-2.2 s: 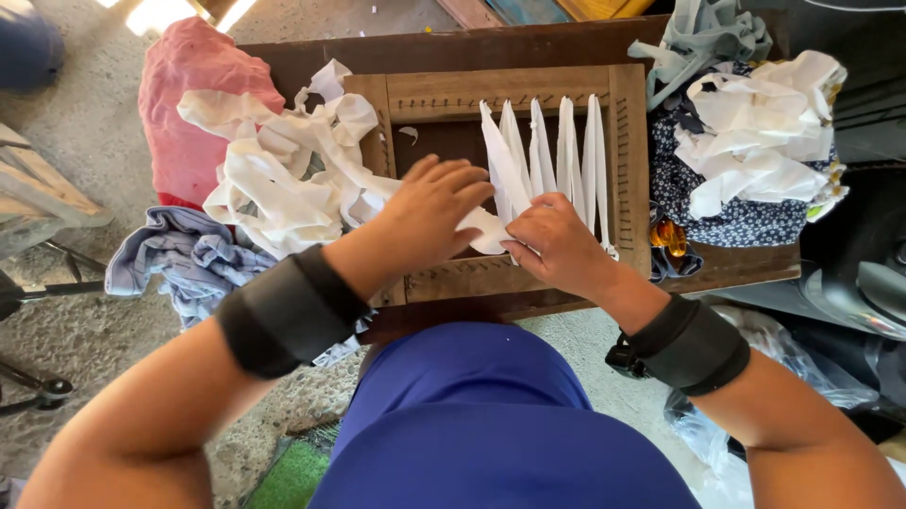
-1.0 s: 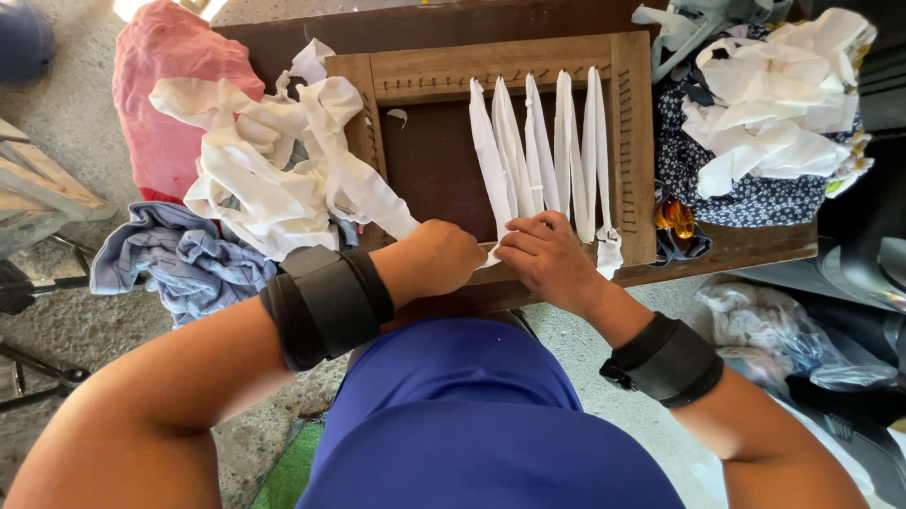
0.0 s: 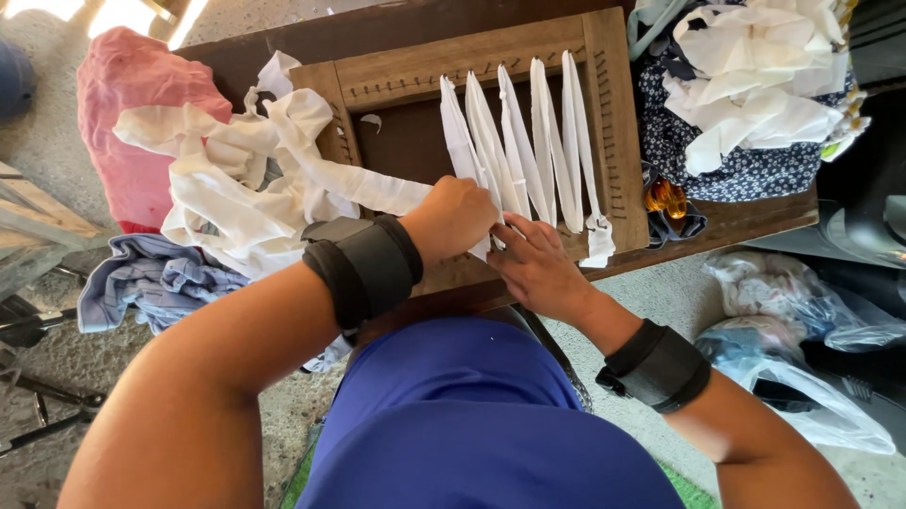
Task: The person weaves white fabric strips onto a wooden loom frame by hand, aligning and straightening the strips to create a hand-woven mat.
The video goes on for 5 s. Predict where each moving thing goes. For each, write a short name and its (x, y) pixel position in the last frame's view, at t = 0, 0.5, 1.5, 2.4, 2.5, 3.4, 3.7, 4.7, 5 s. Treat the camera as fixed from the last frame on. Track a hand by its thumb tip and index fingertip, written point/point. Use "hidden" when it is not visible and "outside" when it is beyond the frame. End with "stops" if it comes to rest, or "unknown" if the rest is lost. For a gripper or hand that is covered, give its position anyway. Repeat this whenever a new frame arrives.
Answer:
long white fabric strip: (411, 198) (455, 221) (428, 144) (418, 136) (416, 137) (432, 138) (434, 147) (398, 171) (429, 226)
left hand: (476, 222)/(471, 225) (443, 212)/(430, 195) (400, 106)/(421, 101) (391, 86)/(394, 93) (391, 82)/(397, 89) (403, 69)/(403, 70) (406, 107)/(406, 111) (395, 241)/(369, 241) (435, 301)/(420, 292)
right hand: (507, 275)/(492, 258) (506, 279)/(482, 260) (492, 270)/(483, 251) (494, 267)/(482, 256) (494, 269)/(483, 259) (495, 272)/(483, 260) (494, 273)/(482, 262) (493, 260)/(482, 249) (459, 251)/(437, 229)

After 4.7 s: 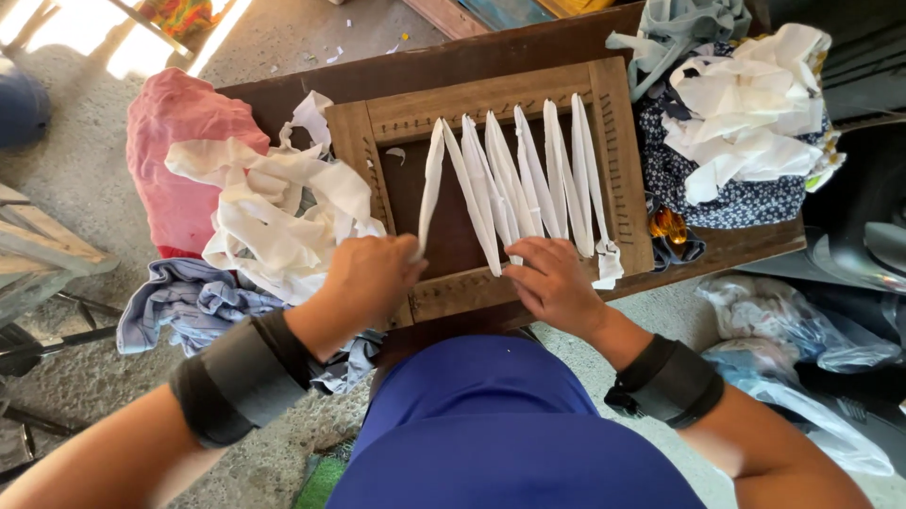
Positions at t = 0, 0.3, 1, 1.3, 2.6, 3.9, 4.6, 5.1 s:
long white fabric strip: (429, 198) (455, 250) (446, 270) (455, 286) (458, 261) (428, 157) (440, 164) (430, 168)
left hand: (425, 263)/(400, 263) (461, 321)/(446, 312) (443, 331)/(440, 327) (424, 325)/(418, 323) (433, 243)/(430, 245) (413, 108)/(420, 103) (434, 107)/(428, 95) (418, 115)/(416, 109)
right hand: (517, 283)/(507, 271) (487, 273)/(468, 252) (457, 260)/(443, 254) (471, 269)/(460, 265) (492, 316)/(473, 291) (489, 317)/(470, 299) stops

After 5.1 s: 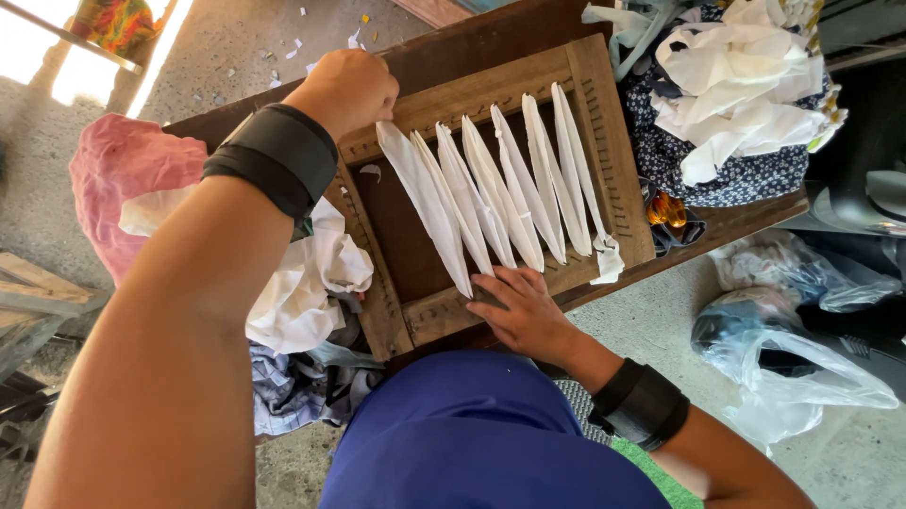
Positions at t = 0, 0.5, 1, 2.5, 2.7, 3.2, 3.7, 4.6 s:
long white fabric strip: (408, 170) (406, 174) (408, 155) (379, 144) (383, 139) (390, 151) (392, 163) (353, 204)
left hand: (386, 115)/(383, 109) (396, 147)/(385, 130) (380, 101)/(400, 119) (358, 114)/(364, 128) (362, 115)/(365, 129) (358, 132)/(364, 133) (364, 157)/(364, 164) (346, 244)/(339, 245)
right hand: (490, 319)/(470, 305) (490, 322)/(471, 305) (486, 262)/(477, 244) (376, 189)/(385, 168) (383, 181)/(392, 166) (396, 177)/(389, 143) (401, 176)/(370, 141) (403, 209)/(361, 188)

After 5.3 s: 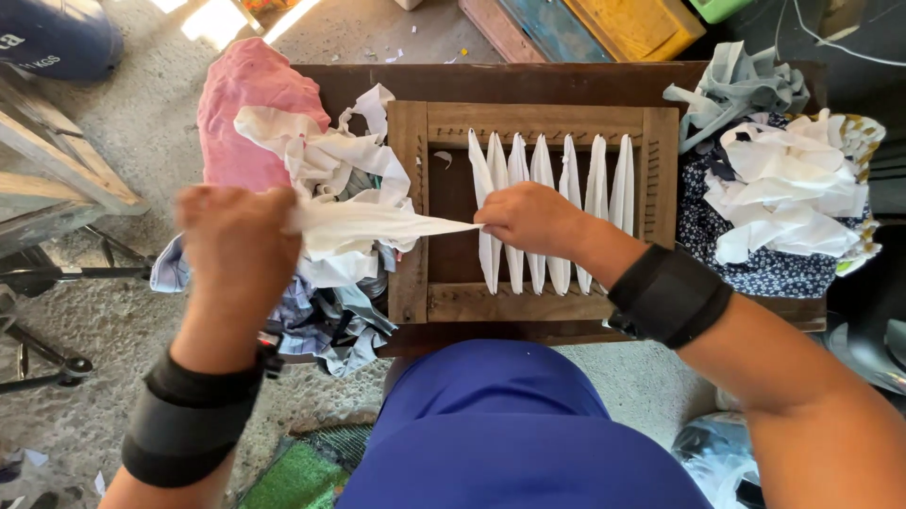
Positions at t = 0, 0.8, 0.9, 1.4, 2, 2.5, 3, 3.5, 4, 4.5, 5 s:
long white fabric strip: (403, 225) (447, 269) (457, 264) (433, 217) (451, 212) (444, 202) (442, 243) (447, 272) (439, 278) (451, 240) (463, 220)
left hand: (288, 219)/(288, 205) (406, 244)/(406, 209) (442, 257)/(448, 211) (396, 286)/(408, 264) (422, 307)/(425, 294) (399, 319)/(405, 263) (416, 320)/(417, 307) (422, 289)/(425, 274) (431, 287)/(431, 274) (446, 303)/(432, 300) (444, 310)/(438, 307)
right hand: (487, 230)/(484, 227) (487, 262)/(501, 264) (481, 262)/(499, 262) (491, 248)/(479, 236) (481, 138)/(484, 132) (483, 133)/(486, 128) (470, 211)/(449, 207) (466, 276)/(474, 263) (459, 278)/(459, 274) (473, 184)/(461, 180) (480, 121)/(479, 129)

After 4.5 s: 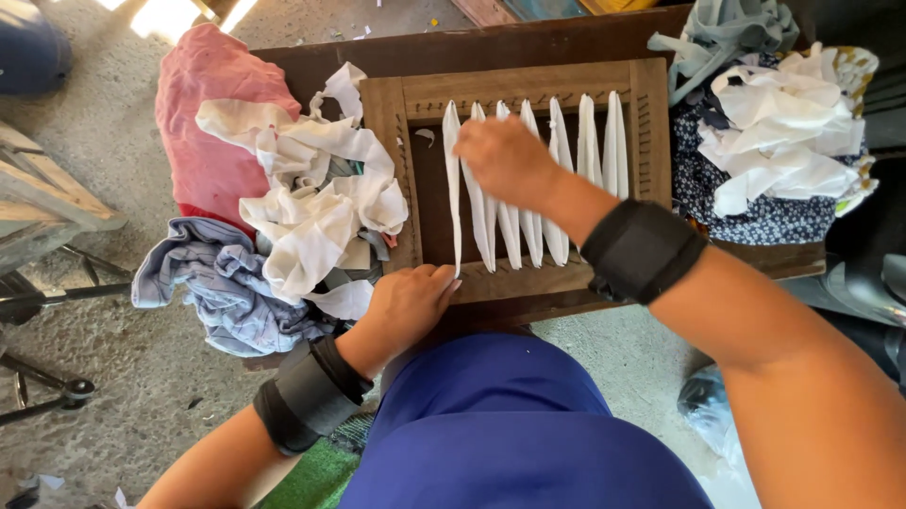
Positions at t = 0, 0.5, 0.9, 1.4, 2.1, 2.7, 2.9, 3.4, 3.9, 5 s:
long white fabric strip: (456, 219) (466, 197) (469, 203) (467, 248) (461, 278) (452, 270) (436, 255) (440, 176) (433, 164) (445, 138)
left hand: (457, 285)/(442, 283) (455, 292)/(449, 290) (463, 300)/(454, 299) (470, 298)/(454, 296) (448, 298)/(444, 297) (429, 249)/(423, 252) (404, 242)/(402, 236) (434, 114)/(426, 122) (410, 106)/(416, 101) (434, 86)/(440, 80)
right hand: (473, 158)/(460, 154) (473, 89)/(472, 98) (474, 94)/(472, 99) (474, 239)/(452, 236) (495, 290)/(467, 276) (493, 308)/(467, 276) (497, 313)/(470, 276) (494, 318)/(475, 275) (492, 310)/(478, 275) (479, 263)/(471, 248)

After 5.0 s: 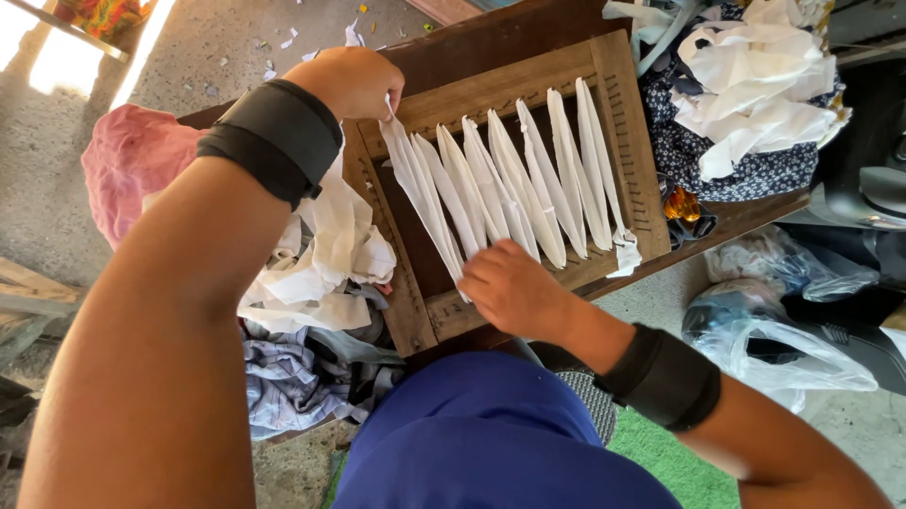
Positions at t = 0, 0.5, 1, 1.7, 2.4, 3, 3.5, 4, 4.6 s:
long white fabric strip: (406, 170) (397, 146) (396, 139) (401, 135) (402, 142) (404, 141) (404, 151) (409, 159) (410, 166)
left hand: (381, 121)/(386, 111) (381, 118)/(377, 103) (381, 112)/(368, 124) (385, 102)/(390, 99) (385, 108)/(402, 120) (400, 127)/(408, 117) (384, 124)/(393, 123) (390, 142)/(387, 139) (381, 168)/(382, 172)
right hand: (476, 301)/(465, 288) (422, 202)/(402, 176) (414, 201)/(399, 172) (414, 183)/(403, 156) (420, 193)/(404, 163) (416, 192)/(402, 165) (419, 194)/(404, 172) (426, 193)/(404, 172) (440, 207)/(428, 204)

